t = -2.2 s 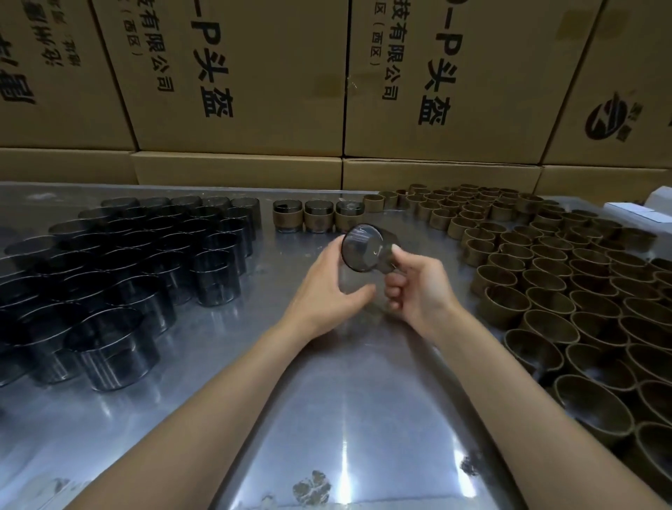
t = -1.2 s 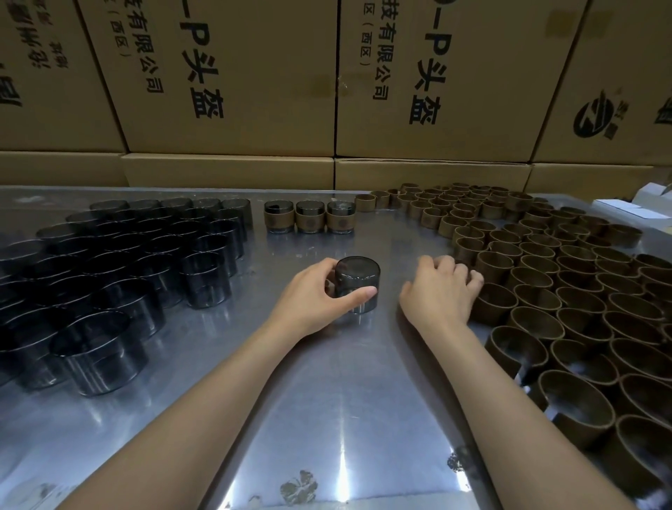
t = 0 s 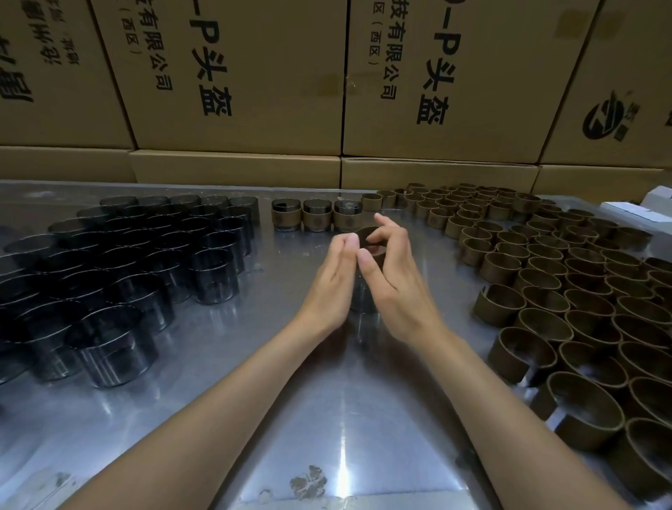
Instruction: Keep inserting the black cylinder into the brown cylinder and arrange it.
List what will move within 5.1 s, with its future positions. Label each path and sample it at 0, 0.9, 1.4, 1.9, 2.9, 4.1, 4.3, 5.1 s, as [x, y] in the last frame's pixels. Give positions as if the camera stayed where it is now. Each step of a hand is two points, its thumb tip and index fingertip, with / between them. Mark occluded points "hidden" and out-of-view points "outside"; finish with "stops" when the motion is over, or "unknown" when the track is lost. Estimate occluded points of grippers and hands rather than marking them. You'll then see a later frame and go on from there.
smoky black glass cylinder: [363, 289] [361, 279] [362, 272] [361, 264] [368, 251] [380, 240] [382, 227] [377, 214]
brown cylindrical sleeve: [369, 244] [364, 252] [364, 245] [362, 252] [367, 268] [380, 242] [380, 231] [376, 219]
left hand: [351, 237]/[370, 243] [350, 249]/[361, 253] [341, 241]/[362, 252] [339, 243]/[352, 238] [347, 242]/[372, 251] [303, 221]/[304, 221] [301, 216]/[298, 213] [304, 212]/[294, 205]
right hand: [359, 250]/[365, 237] [363, 261]/[364, 254] [372, 256]/[369, 251] [367, 257]/[365, 239] [400, 254]/[359, 250] [375, 242]/[393, 227] [379, 238]/[406, 216] [376, 228]/[402, 211]

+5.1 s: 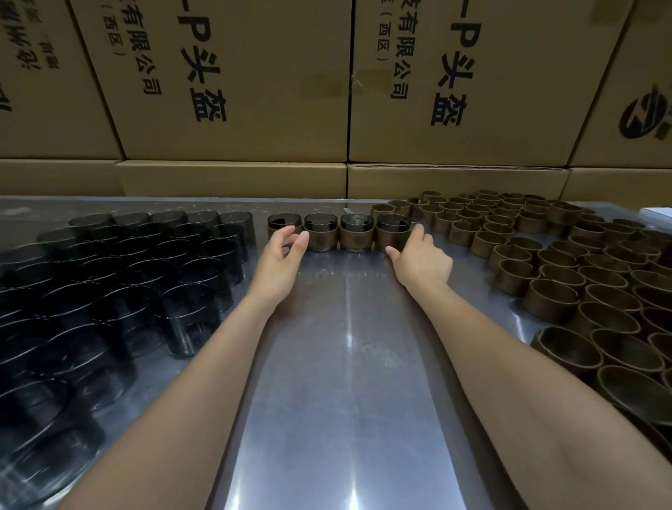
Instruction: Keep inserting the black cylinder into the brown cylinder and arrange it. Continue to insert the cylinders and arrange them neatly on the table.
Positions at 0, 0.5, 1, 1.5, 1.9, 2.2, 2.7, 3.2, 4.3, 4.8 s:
smoky black glass cylinder: [193, 319] [193, 319] [180, 325] [340, 320] [376, 314] [396, 322] [394, 331] [395, 333] [403, 341] [397, 330]
brown cylindrical sleeve: [567, 354] [567, 354] [567, 354] [567, 354] [567, 354] [567, 354] [567, 354] hidden [401, 295] [397, 295]
left hand: [304, 231]/[294, 222] [316, 268]/[303, 246] [258, 325]/[244, 275] [334, 323]/[353, 281] [372, 301]/[376, 273] [350, 304]/[364, 315] [352, 314]/[368, 311] [353, 327]/[371, 308] [381, 290]/[399, 274] [377, 296]/[385, 302]
right hand: [391, 246]/[420, 225] [413, 277]/[425, 270] [404, 341]/[411, 331] [345, 364]/[368, 326] [365, 339]/[386, 300] [366, 330]/[397, 271] [447, 302]/[467, 268] [432, 307]/[423, 285] [399, 342]/[386, 273] [408, 305]/[406, 264]

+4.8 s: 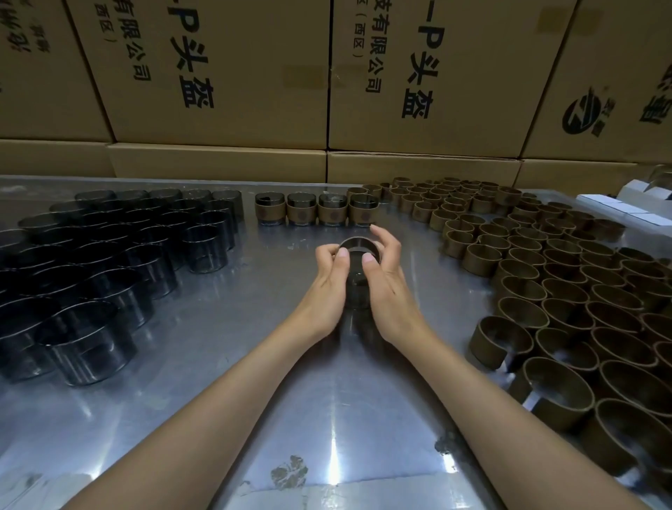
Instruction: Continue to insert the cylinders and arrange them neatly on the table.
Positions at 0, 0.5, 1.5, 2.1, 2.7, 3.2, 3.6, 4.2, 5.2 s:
smoky black glass cylinder: [357, 273] [353, 276] [348, 267] [348, 255] [369, 256] [366, 289] [365, 297] [352, 276] [401, 216]
brown cylindrical sleeve: [358, 248] [353, 252] [349, 243] [349, 242] [369, 270] [365, 266] [364, 274] [352, 279] [401, 219]
left hand: [343, 248]/[349, 254] [344, 246]/[353, 252] [333, 232]/[352, 241] [332, 235]/[343, 235] [345, 251]/[377, 256] [329, 216]/[357, 267] [340, 229]/[357, 267] [326, 240]/[338, 258] [274, 223]/[264, 200]
right hand: [364, 252]/[365, 225] [356, 256]/[360, 239] [360, 250]/[351, 241] [364, 243]/[344, 258] [406, 250]/[357, 252] [390, 222]/[353, 261] [382, 231]/[360, 264] [342, 284]/[362, 265] [397, 220]/[423, 211]

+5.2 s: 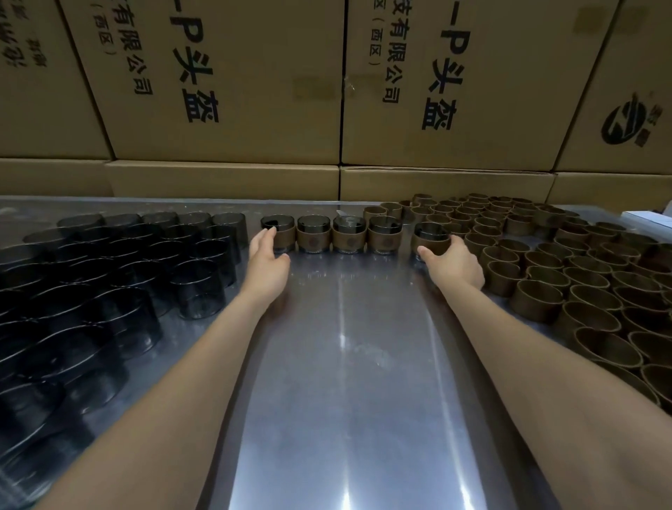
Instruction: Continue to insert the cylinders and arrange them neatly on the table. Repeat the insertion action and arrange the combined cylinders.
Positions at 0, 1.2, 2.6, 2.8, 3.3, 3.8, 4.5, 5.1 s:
smoky black glass cylinder: [197, 288] [197, 288] [401, 308] [401, 319] [398, 321] [399, 321] [407, 337] [400, 326]
brown cylindrical sleeve: [536, 301] [536, 301] [536, 301] [536, 301] [499, 301] [463, 301] [420, 284] [398, 296]
left hand: [282, 252]/[271, 225] [294, 299]/[300, 294] [375, 317]/[377, 297] [371, 328]/[372, 308] [369, 333]/[370, 311] [369, 334]/[370, 311] [391, 296]/[402, 284] [389, 306]/[373, 282]
right hand: [425, 247]/[455, 236] [430, 296]/[431, 295] [391, 319]/[414, 273] [387, 326]/[404, 282] [485, 305]/[498, 283] [456, 304]/[465, 279] [425, 262]/[406, 259] [413, 280]/[399, 282]

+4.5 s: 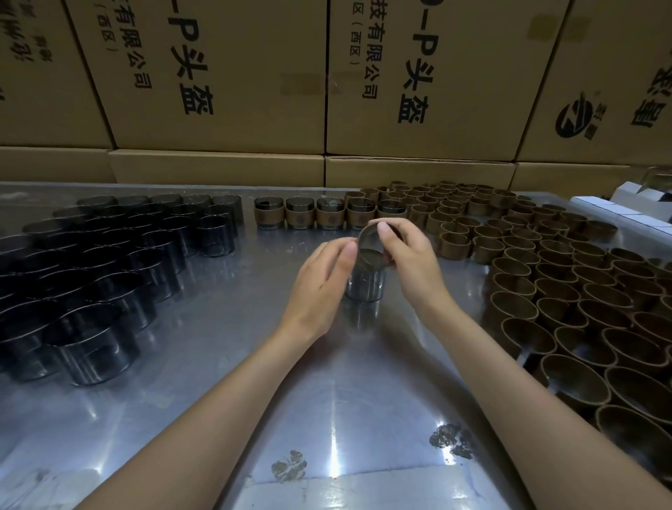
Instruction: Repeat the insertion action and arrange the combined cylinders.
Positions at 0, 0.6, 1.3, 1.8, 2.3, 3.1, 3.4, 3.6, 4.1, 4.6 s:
smoky black glass cylinder: [365, 277] [364, 275] [356, 276] [356, 278] [356, 259] [363, 261] [362, 278] [357, 293] [353, 282] [294, 245]
brown cylindrical sleeve: [376, 240] [363, 253] [358, 247] [357, 260] [357, 246] [363, 270] [359, 256] [356, 269] [353, 277] [294, 247]
left hand: [351, 243]/[364, 240] [355, 258]/[346, 245] [344, 243]/[363, 250] [339, 252]/[350, 250] [340, 242]/[352, 259] [336, 260]/[358, 260] [330, 224]/[362, 262] [334, 232]/[365, 274] [371, 261]/[361, 269] [308, 258]/[282, 227]
right hand: [379, 223]/[366, 222] [371, 237]/[366, 245] [372, 237]/[364, 251] [370, 237]/[365, 244] [368, 244]/[346, 253] [396, 248]/[352, 254] [381, 221]/[341, 254] [359, 229]/[341, 262] [364, 231]/[356, 272] [344, 256]/[350, 255]

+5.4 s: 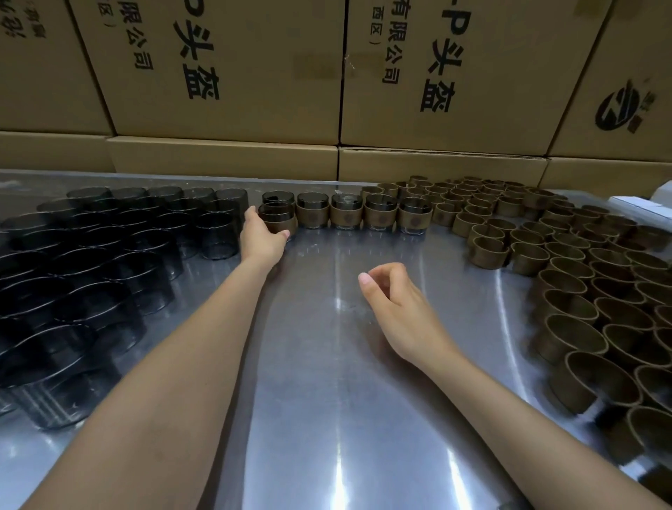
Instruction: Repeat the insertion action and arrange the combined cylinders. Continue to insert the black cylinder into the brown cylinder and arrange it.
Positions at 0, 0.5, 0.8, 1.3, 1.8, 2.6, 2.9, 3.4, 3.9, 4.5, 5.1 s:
smoky black glass cylinder: [216, 234] [216, 234] [215, 225] [315, 273] [367, 273] [380, 295] [379, 295] [376, 294] [376, 300] [372, 299] [371, 288]
brown cylindrical sleeve: [488, 252] [488, 252] [488, 252] [488, 252] [488, 252] [493, 253] [492, 252] [442, 265] [382, 262] [370, 265] [375, 247]
left hand: [288, 230]/[254, 206] [250, 246]/[247, 202] [237, 252]/[227, 221] [305, 264]/[306, 273] [327, 265]/[345, 262] [343, 301]/[353, 275] [343, 302]/[353, 276] [345, 304]/[351, 275] [356, 264]/[362, 250] [365, 274]/[377, 261] [358, 252]/[369, 254]
right hand: [364, 272]/[368, 274] [366, 271]/[370, 273] [366, 272]/[370, 273] [342, 289]/[361, 271] [358, 275]/[373, 241] [445, 265]/[456, 258] [454, 263]/[472, 255] [435, 268]/[433, 246] [397, 247]/[377, 242] [378, 263]/[380, 243] [384, 250]/[377, 239]

